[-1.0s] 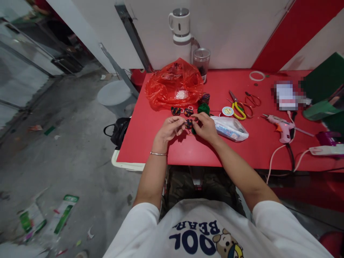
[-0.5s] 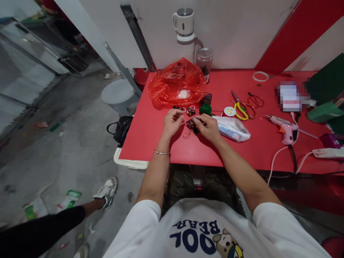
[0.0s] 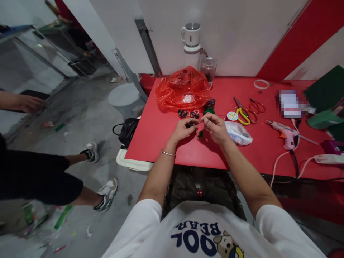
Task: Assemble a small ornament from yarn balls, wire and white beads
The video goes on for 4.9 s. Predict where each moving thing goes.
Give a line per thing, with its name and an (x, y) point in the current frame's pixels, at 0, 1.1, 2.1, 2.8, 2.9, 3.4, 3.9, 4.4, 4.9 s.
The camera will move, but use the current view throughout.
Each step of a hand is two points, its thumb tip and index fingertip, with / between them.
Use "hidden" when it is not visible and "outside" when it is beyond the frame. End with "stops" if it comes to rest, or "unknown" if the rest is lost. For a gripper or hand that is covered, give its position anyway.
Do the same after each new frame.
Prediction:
right hand: (204, 119)/(202, 121) (187, 128)/(186, 115) (196, 121)/(196, 118) (195, 123)/(193, 122) (195, 123)/(192, 121) (195, 123)/(191, 122) (196, 123)/(192, 121) (195, 125)/(191, 123) (207, 117)/(202, 115)

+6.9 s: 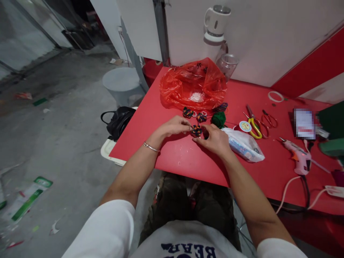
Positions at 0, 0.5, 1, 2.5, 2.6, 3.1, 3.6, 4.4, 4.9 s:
dark multicolored yarn ornament: (196, 131) (199, 128) (197, 125) (197, 126) (197, 126) (197, 126) (199, 125) stops
right hand: (194, 138)/(200, 127) (195, 133)/(196, 126) (198, 132)/(196, 121) (199, 130)/(197, 134) (200, 130)/(197, 134) (200, 130)/(199, 133) (197, 131)/(198, 119) stops

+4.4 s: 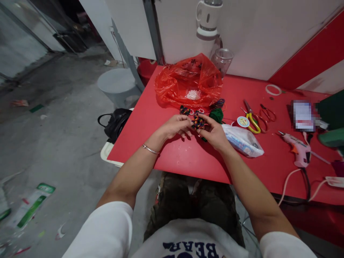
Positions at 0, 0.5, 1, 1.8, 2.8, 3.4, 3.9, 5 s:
dark multicolored yarn ornament: (198, 123) (198, 123) (198, 123) (195, 124) (196, 123) (195, 123) (196, 122) (187, 120)
left hand: (195, 125)/(192, 124) (196, 127)/(193, 128) (196, 119)/(193, 121) (196, 116)/(195, 122) (197, 121)/(193, 121) (190, 108)/(191, 119) (192, 125)/(192, 120) (192, 119)/(187, 118)
right hand: (196, 130)/(196, 115) (196, 129)/(195, 115) (196, 129)/(196, 114) (195, 133)/(195, 114) (195, 131)/(197, 112) (197, 131)/(195, 116) (196, 129)/(196, 116) (202, 137)/(197, 135)

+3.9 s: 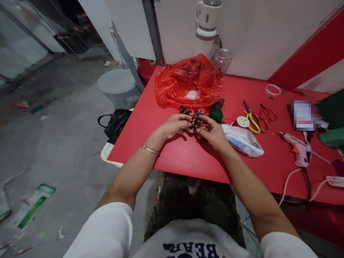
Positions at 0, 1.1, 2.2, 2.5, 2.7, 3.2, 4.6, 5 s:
dark multicolored yarn ornament: (196, 123) (187, 120) (184, 122) stops
small green yarn piece: (204, 139) (203, 136) (211, 133) stops
short thin wire: hidden hidden (190, 132) (190, 132) (190, 132) (190, 132) (198, 122) (196, 124)
left hand: (191, 125)/(192, 120) (192, 120)/(187, 118) (184, 122)/(185, 119) (182, 116)/(182, 114) (185, 115)/(185, 118) (183, 113)/(183, 117) (182, 112)/(180, 113) (187, 126)/(187, 121)
right hand: (195, 130)/(196, 116) (202, 138)/(197, 135) (213, 122)/(208, 119) (203, 135)/(200, 135) (203, 137)/(199, 137) (214, 122)/(210, 120) (206, 125)/(205, 125) (199, 128)/(195, 121)

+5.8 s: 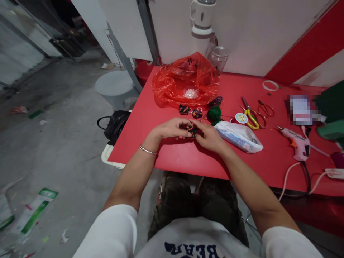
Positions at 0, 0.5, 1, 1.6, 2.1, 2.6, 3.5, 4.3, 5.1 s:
dark multicolored yarn ornament: (191, 129) (191, 131) (193, 134) (197, 131) (197, 127) (195, 127) (194, 124) stops
small green yarn piece: (210, 130) (210, 130) (216, 125) (211, 116) (207, 121) (204, 125) (212, 118) (211, 115) (207, 118)
short thin wire: (196, 124) (200, 124) (203, 124) (203, 124) hidden hidden hidden hidden hidden
left hand: (193, 138)/(193, 132) (195, 133)/(193, 130) (197, 132)/(194, 131) (198, 136)/(199, 130) (196, 134)/(200, 119) (196, 134)/(198, 126) (198, 132)/(198, 123) (196, 129)/(200, 116) (199, 128)/(199, 119)
right hand: (197, 134)/(187, 120) (216, 118)/(214, 117) (210, 125)/(212, 125) (205, 120)/(203, 115) (204, 122)/(201, 119) (202, 128)/(196, 122) (204, 121)/(200, 118) (205, 119)/(203, 118) (204, 121)/(199, 119)

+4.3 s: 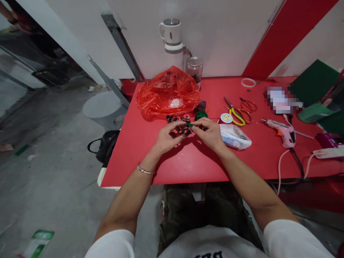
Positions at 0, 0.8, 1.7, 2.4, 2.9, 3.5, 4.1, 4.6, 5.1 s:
small green yarn piece: (189, 125) (187, 128) (179, 121) (184, 125) (192, 122) (186, 127) (181, 126) stops
left hand: (185, 136)/(186, 123) (187, 136)/(186, 127) (181, 129)/(178, 121) (180, 133)/(180, 125) (186, 136)/(185, 129) (184, 134)/(184, 125) (181, 133)/(181, 125) (181, 134)/(180, 125) (183, 131)/(181, 123)
right hand: (191, 126)/(189, 125) (191, 128)/(186, 127) (187, 129)/(186, 119) (190, 125)/(188, 124) (194, 122)/(191, 123) (188, 127)/(184, 128) (189, 126)/(188, 131) (188, 128)/(188, 131) (183, 134)/(181, 123)

